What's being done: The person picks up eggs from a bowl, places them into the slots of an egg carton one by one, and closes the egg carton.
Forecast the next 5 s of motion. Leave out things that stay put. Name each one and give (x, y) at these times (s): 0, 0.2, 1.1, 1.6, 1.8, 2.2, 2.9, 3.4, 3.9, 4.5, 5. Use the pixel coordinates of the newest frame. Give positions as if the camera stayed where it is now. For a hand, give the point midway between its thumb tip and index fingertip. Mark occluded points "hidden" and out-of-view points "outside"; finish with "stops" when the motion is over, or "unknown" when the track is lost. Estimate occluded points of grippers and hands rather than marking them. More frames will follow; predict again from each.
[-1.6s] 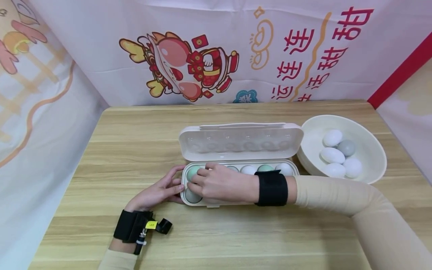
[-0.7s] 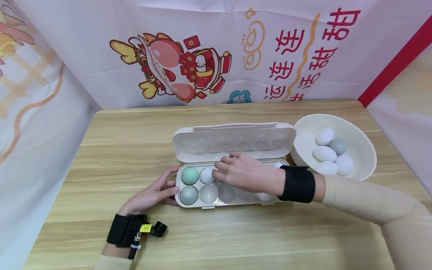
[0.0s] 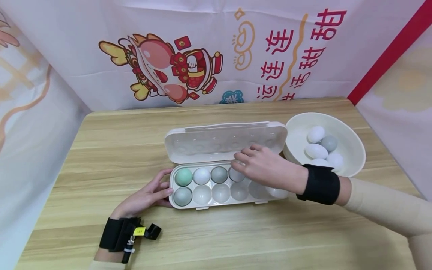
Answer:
right hand: (236, 165) (244, 163) (277, 154) (293, 141) (299, 140) (303, 137) (305, 138) (305, 138) (306, 138) (306, 137) (304, 142)

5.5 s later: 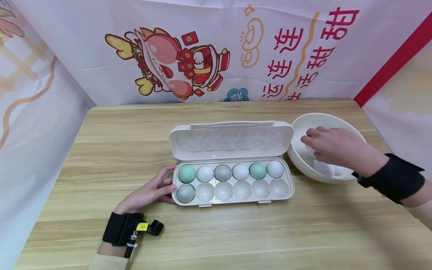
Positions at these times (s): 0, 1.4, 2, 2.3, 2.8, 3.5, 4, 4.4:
white egg: (311, 147) (279, 188) stops
right hand: (306, 150) (275, 190) (274, 191) (275, 189) (279, 188) (297, 168) (306, 158) (308, 152)

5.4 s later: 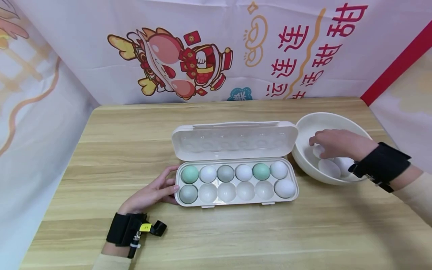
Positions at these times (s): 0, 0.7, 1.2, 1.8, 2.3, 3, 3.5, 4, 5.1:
white egg: (322, 151) (321, 149) (319, 150) (311, 157) (293, 171) (264, 189) stops
right hand: (311, 153) (312, 154) (309, 154) (302, 161) (285, 172) (261, 189) (258, 192) (262, 190) (292, 162)

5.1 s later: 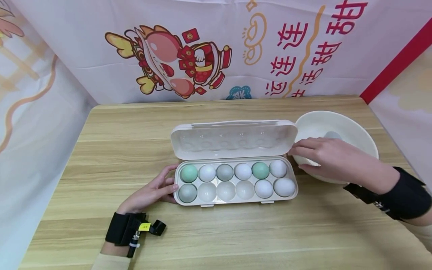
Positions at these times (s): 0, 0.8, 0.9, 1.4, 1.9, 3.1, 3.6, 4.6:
right hand: (291, 161) (310, 142) (310, 140) (316, 134) (321, 133) (320, 137) (319, 134) (317, 140)

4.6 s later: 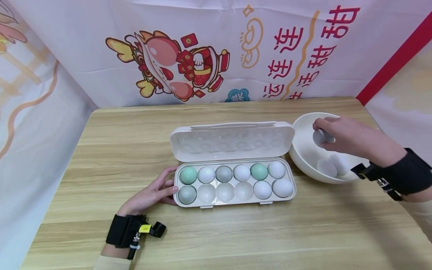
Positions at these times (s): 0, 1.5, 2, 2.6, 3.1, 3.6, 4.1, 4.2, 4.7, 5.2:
grey egg: (322, 137) (306, 153) (297, 157) (285, 166) (272, 175) (258, 179) (245, 187) (243, 188) stops
right hand: (314, 141) (299, 158) (290, 161) (279, 171) (267, 179) (252, 182) (241, 187) (240, 188) (241, 189) (243, 185)

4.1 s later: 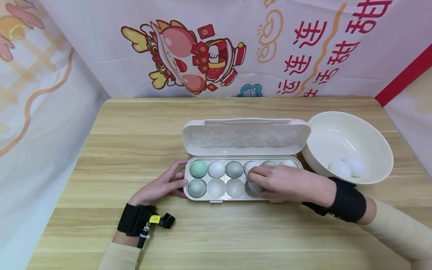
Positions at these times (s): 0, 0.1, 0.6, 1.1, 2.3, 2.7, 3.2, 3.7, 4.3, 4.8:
right hand: (253, 185) (252, 186) (252, 186) (254, 183) (298, 163) (314, 150) (325, 146) (334, 151) (340, 156) (347, 164)

